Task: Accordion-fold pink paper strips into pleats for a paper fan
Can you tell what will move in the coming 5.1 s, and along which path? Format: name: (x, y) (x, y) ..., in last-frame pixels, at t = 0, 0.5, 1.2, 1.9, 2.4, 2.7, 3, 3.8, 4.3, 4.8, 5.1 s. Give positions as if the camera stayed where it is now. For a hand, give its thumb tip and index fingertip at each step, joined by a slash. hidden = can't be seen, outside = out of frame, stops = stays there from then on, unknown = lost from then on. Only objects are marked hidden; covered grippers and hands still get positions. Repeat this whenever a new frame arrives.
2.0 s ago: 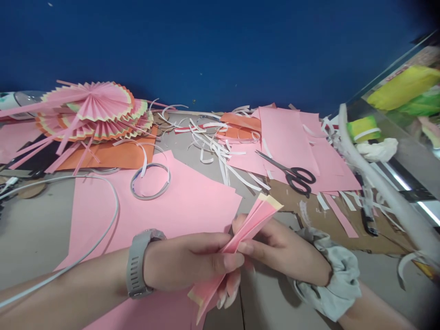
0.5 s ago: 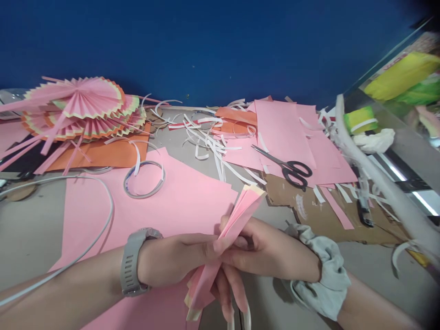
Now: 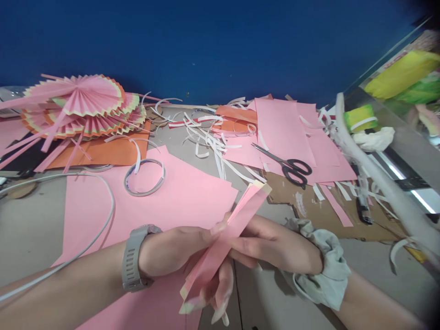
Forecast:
pleated pink paper with yellow edges: (221, 247) (225, 245) (221, 230) (214, 230) (205, 242) (204, 244) (202, 247) (200, 246) (193, 260) (194, 263) (197, 266)
left hand: (227, 223)/(244, 293) (234, 237)/(252, 284) (235, 238)/(229, 260) (228, 224)/(228, 251) (230, 223)/(235, 253) (223, 211)/(232, 250) (224, 212)/(231, 250) (230, 224)/(227, 250) (227, 219)/(223, 252) (232, 223)/(226, 254) (235, 231)/(224, 262)
right hand: (226, 240)/(245, 259) (226, 242)/(236, 261) (225, 220)/(224, 247) (226, 217)/(229, 228) (228, 224)/(228, 224) (233, 221)/(229, 227) (229, 217)/(229, 228) (238, 210)/(238, 227) (227, 210)/(235, 232) (234, 216)/(240, 239) (235, 229)/(243, 246)

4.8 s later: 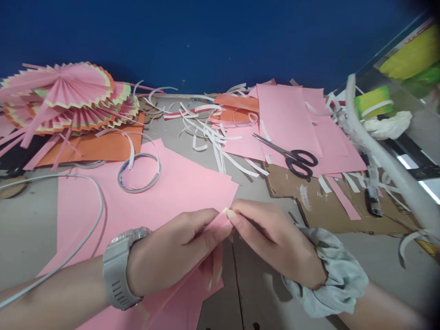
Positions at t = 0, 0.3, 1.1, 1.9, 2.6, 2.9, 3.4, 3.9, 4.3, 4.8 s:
pleated pink paper with yellow edges: (190, 263) (193, 267) (189, 265) (192, 274) (194, 272) (193, 269) (198, 256) (209, 239) (211, 238) (216, 233)
left hand: (231, 220)/(224, 253) (234, 229)/(222, 262) (227, 219)/(217, 254) (229, 221)/(234, 253) stops
right hand: (233, 212)/(239, 236) (234, 226)/(243, 245) (228, 218)/(243, 241) (226, 217)/(238, 246) (226, 215)/(237, 245) (224, 214)/(238, 238) (222, 216)/(233, 236) (230, 207)/(238, 228) (228, 208)/(239, 238) (230, 204)/(244, 230)

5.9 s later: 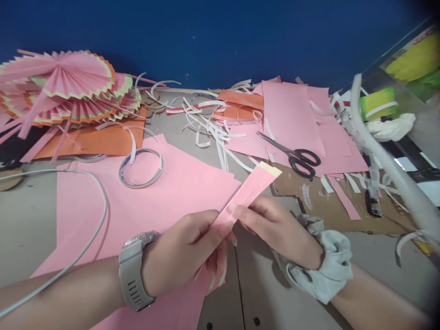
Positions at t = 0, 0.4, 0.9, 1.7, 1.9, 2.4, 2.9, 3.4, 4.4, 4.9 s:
pleated pink paper with yellow edges: (229, 217) (233, 213) (233, 212) (225, 222) (225, 220) (225, 219) (230, 220) (236, 210) (243, 201) (242, 201)
left hand: (232, 218)/(235, 245) (229, 214)/(233, 243) (228, 219)/(219, 248) (228, 220)/(218, 247) (227, 221)/(218, 248) (227, 219)/(221, 247) (232, 223)/(227, 248) (234, 219)/(229, 248) (231, 217)/(227, 244) (227, 220)/(221, 243)
right hand: (232, 206)/(242, 231) (235, 203)/(253, 233) (229, 207)/(246, 234) (254, 181)/(262, 208) (256, 174)/(267, 201) (263, 171)/(268, 200) (264, 173)/(270, 201) (234, 201)/(256, 227) (242, 190)/(260, 218) (243, 189)/(262, 219)

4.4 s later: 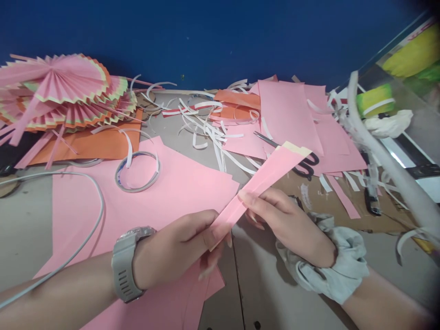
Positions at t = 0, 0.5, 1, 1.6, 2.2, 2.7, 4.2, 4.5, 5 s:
pleated pink paper with yellow edges: (240, 204) (239, 204) (239, 205) (246, 220) (240, 218) (234, 232) (221, 237) stops
left hand: (228, 221)/(225, 247) (224, 224)/(219, 246) (228, 223)/(219, 247) (234, 247)/(226, 258) (237, 251)/(241, 253) (223, 228)/(234, 277) (236, 257)/(231, 251) (237, 242)/(226, 263) (236, 243)/(228, 274)
right hand: (239, 193)/(257, 220) (240, 191)/(260, 221) (223, 216)/(238, 241) (227, 227)/(245, 246) (243, 200)/(261, 222) (240, 227)/(247, 247) (221, 216)/(222, 218) (222, 212)/(222, 218) (220, 215)/(222, 224)

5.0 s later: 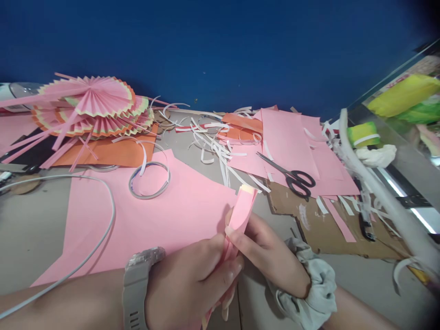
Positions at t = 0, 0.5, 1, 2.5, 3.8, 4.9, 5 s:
pleated pink paper with yellow edges: (228, 248) (228, 251) (229, 250) (215, 260) (204, 268) (204, 274) (205, 273)
left hand: (241, 254)/(232, 285) (235, 257)/(232, 284) (239, 252)/(228, 284) (235, 229)/(235, 266) (228, 234)/(220, 265) (234, 228)/(227, 262) (234, 228)/(227, 261)
right hand: (227, 227)/(227, 235) (224, 233)/(228, 240) (222, 232)/(229, 240) (235, 218)/(233, 227) (230, 213)/(246, 233) (236, 216)/(249, 237) (239, 216)/(250, 240)

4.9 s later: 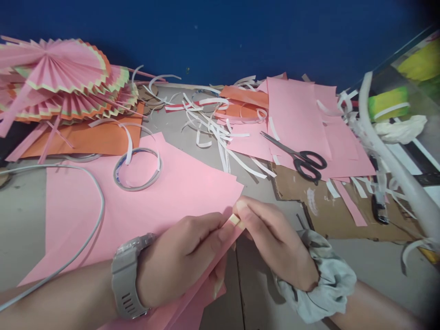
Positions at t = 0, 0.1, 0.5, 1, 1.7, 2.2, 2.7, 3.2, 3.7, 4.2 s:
pleated pink paper with yellow edges: (201, 273) (202, 272) (201, 272) (199, 274) (204, 272) (210, 260) (226, 239) (230, 238) (239, 226) (246, 215)
left hand: (234, 221)/(227, 257) (234, 221)/(227, 257) (238, 221)/(228, 258) (232, 219)/(229, 257) (237, 226)/(231, 257) (234, 222)/(230, 262) (232, 223)/(230, 266) (236, 224)/(235, 261) (238, 227)/(229, 266) (242, 236)/(225, 261)
right hand: (237, 206)/(251, 230) (240, 207)/(253, 233) (231, 212)/(246, 232) (228, 208)/(245, 227) (235, 203)/(248, 225) (231, 205)/(250, 230) (234, 203)/(242, 232) (229, 213)/(241, 236) (229, 210)/(247, 235) (240, 200)/(253, 224)

